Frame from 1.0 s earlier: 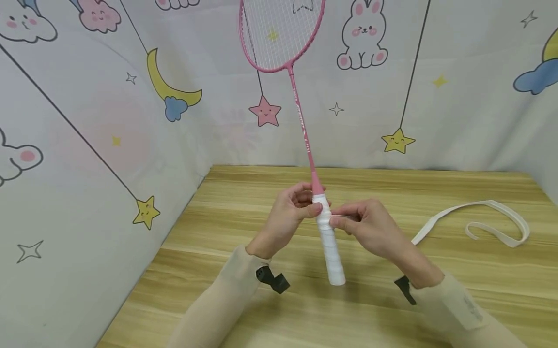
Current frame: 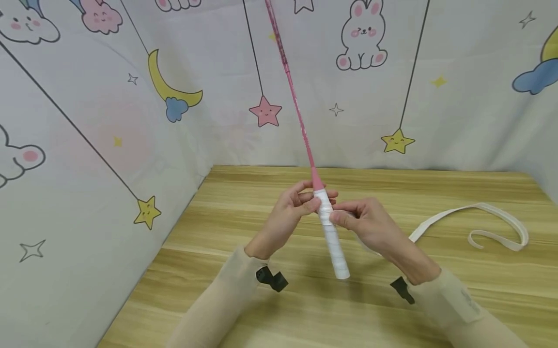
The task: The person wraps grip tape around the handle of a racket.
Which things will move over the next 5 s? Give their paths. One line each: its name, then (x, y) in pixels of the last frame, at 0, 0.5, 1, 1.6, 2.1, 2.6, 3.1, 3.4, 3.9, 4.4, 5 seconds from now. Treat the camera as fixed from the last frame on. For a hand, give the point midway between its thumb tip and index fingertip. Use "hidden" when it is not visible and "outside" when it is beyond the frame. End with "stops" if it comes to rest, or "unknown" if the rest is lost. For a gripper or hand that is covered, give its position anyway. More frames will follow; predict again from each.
pink badminton racket: (303, 130) (299, 129) (297, 133) (295, 125) (291, 126) (289, 127) (298, 130) (305, 125) (301, 122) (295, 129) (306, 127)
white grip tape: (439, 215) (437, 216) (437, 217) (437, 217) (435, 219) (434, 220) (432, 221) (428, 222) stops

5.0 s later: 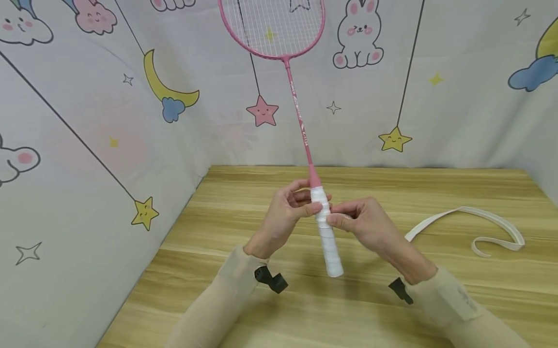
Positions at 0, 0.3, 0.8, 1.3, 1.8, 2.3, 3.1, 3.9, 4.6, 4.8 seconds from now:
pink badminton racket: (303, 127) (304, 127) (299, 127) (292, 132) (298, 124) (301, 122) (294, 122) (301, 122) (294, 121) (295, 121)
white grip tape: (424, 223) (421, 225) (421, 227) (420, 228) (419, 228) (417, 229) (418, 232) stops

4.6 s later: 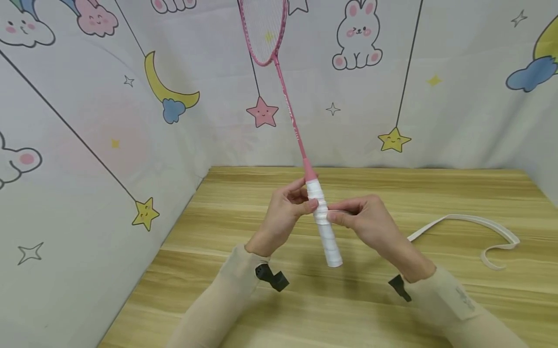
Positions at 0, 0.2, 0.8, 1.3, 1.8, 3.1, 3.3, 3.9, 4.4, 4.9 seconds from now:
pink badminton racket: (294, 122) (295, 122) (292, 122) (295, 119) (296, 117) (307, 117) (304, 115) (303, 115) (298, 112) (302, 109)

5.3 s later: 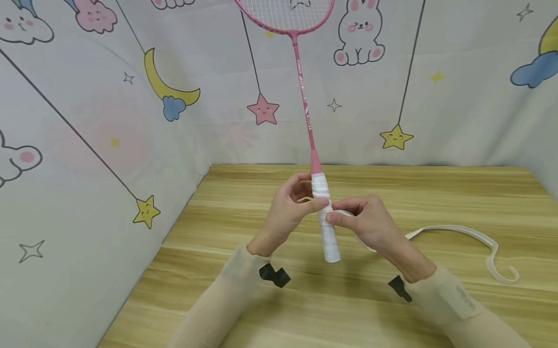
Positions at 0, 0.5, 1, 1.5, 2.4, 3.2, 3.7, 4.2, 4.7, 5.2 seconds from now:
pink badminton racket: (307, 110) (305, 110) (307, 104) (297, 98) (313, 100) (304, 104) (296, 106) (289, 108) (301, 103) (300, 100)

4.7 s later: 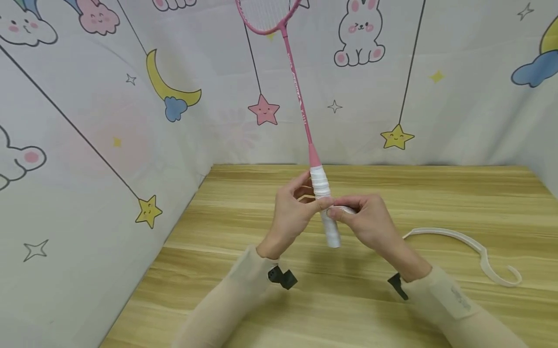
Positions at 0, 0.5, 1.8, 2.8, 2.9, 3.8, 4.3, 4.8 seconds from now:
white grip tape: (408, 234) (411, 233) (409, 233) (410, 235) (410, 235) (413, 237) (345, 211) (343, 211)

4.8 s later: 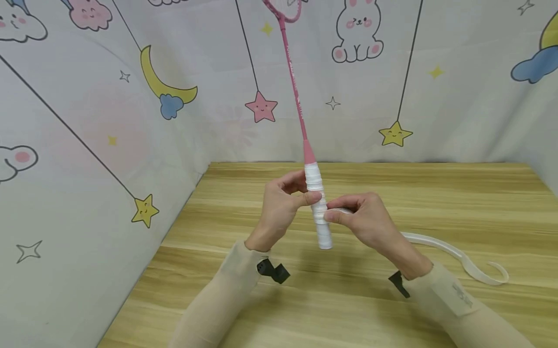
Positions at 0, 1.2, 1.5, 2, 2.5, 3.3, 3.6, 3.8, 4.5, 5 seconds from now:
pink badminton racket: (297, 97) (297, 93) (297, 94) (296, 98) (296, 90) (291, 88) (292, 87) (291, 88) (289, 87) (286, 90)
white grip tape: (341, 210) (324, 210) (341, 207) (338, 208) (336, 207) (324, 211) (336, 208) (338, 208) (334, 208) (324, 210)

